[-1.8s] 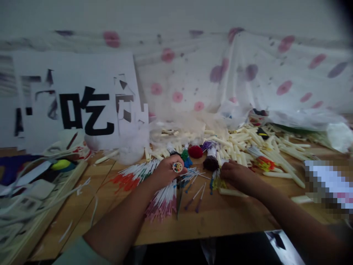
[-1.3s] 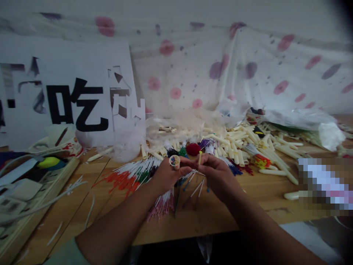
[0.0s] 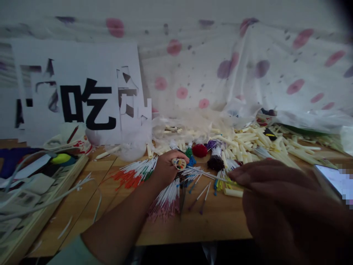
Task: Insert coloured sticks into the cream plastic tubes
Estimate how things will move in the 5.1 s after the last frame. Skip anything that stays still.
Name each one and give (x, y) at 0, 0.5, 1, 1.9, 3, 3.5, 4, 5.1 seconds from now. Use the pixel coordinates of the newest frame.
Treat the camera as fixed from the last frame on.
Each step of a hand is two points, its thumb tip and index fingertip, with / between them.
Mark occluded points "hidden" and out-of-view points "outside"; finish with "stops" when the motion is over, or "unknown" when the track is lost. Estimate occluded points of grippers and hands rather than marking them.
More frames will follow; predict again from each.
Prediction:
cream slotted plastic tube: (179, 163) (183, 165) (195, 167) (178, 156) (176, 162) (180, 164) (176, 158) (203, 160)
yellow-tipped stick: (212, 176) (192, 165) hidden hidden hidden hidden hidden hidden
left hand: (187, 161)/(188, 162) (195, 168)/(191, 161) (192, 169)/(193, 160) (192, 161)/(183, 163) (190, 162)/(188, 165) (191, 164)/(190, 167) (187, 158)/(186, 161) (201, 158)/(210, 157)
right hand: (250, 195)/(250, 190) (206, 175)/(200, 168) (209, 172)/(208, 171) (231, 164)/(226, 162) (233, 158)/(231, 160) unknown

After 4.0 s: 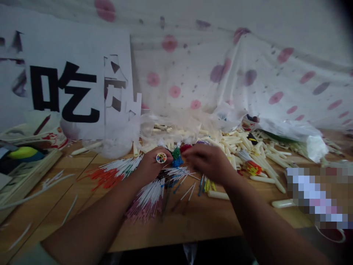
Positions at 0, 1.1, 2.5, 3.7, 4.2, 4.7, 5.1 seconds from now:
cream slotted plastic tube: (161, 158) (189, 161) (179, 170) (186, 182) (178, 163) (176, 164) (179, 175)
red-tipped stick: hidden hidden hidden (246, 178) (197, 173) (195, 174) (214, 179)
left hand: (173, 158)/(171, 161) (187, 159)/(196, 158) (186, 168)/(188, 170) (192, 180)/(190, 183) (195, 172)/(191, 182) (197, 174)/(194, 180) (194, 171)/(189, 177)
right hand: (191, 151)/(187, 151) (232, 161)/(230, 164) (256, 180)/(256, 184) (253, 175)/(251, 176) (207, 175)/(205, 159) (202, 175)/(199, 168) (241, 195)/(247, 192)

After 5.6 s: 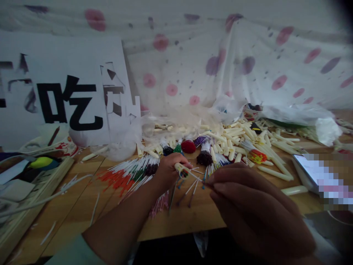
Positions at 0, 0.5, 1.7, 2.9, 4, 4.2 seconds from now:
cream slotted plastic tube: (181, 170) (183, 170) (193, 163) (191, 160) (189, 157) (175, 151)
left hand: (193, 164)/(188, 170) (194, 166)/(187, 169) (192, 167)/(187, 160) (191, 164)/(185, 157) (184, 161)/(188, 165) (184, 160)/(180, 163)
right hand: (214, 196)/(212, 193) (211, 186)/(208, 183) (207, 170)/(201, 167) (207, 174)/(202, 163) (242, 172)/(239, 169) (229, 182)/(224, 181)

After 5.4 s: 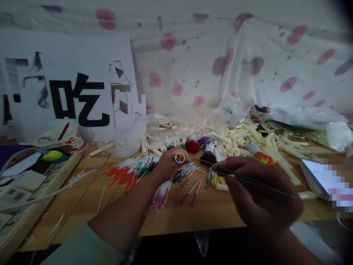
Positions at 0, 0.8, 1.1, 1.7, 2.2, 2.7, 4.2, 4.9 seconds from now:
teal tweezers: (251, 182) (215, 178) (217, 179) (217, 182) (225, 199) (205, 198) stops
right hand: (223, 181)/(234, 175) (204, 178)/(207, 180) (204, 180)/(208, 179) (203, 180)/(206, 181) (228, 203)/(221, 200) (210, 211)/(206, 215) (237, 209)/(226, 201) (241, 190)/(234, 184)

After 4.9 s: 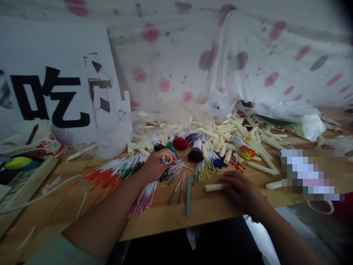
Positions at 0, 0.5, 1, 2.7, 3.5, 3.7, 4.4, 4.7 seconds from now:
cream slotted plastic tube: (167, 158) (168, 161) (167, 162) (169, 161) (174, 167) (177, 168) (179, 163) (179, 163)
dark blue-tipped stick: hidden hidden (222, 164) (192, 174) (178, 172) hidden hidden hidden
left hand: (176, 160)/(174, 162) (176, 162)/(175, 164) (176, 162)/(175, 164) (177, 159)/(176, 163) (181, 176)/(180, 161) (173, 170)/(180, 161) (177, 167)/(174, 162) (176, 167)/(174, 162)
right hand: (225, 184)/(219, 179) (222, 167)/(222, 165) (226, 166)/(226, 169) (229, 204)/(221, 193) (188, 176)/(183, 175) (193, 176)/(187, 174) (192, 167)/(189, 169) (194, 176)/(187, 170)

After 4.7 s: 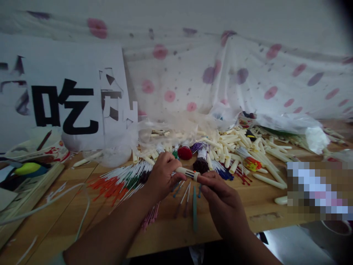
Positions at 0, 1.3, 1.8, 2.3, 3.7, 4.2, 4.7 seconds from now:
cream slotted plastic tube: (188, 173) (173, 167) (177, 169) (177, 171) (170, 165) (174, 172) (169, 167)
left hand: (185, 177)/(181, 172) (184, 171)/(176, 174) (190, 173)/(178, 175) (191, 176)/(178, 176) (182, 168)/(174, 171) (183, 170)/(176, 172) (184, 168)/(174, 169)
right hand: (203, 187)/(196, 181) (255, 164)/(255, 159) (255, 166)/(255, 162) unknown

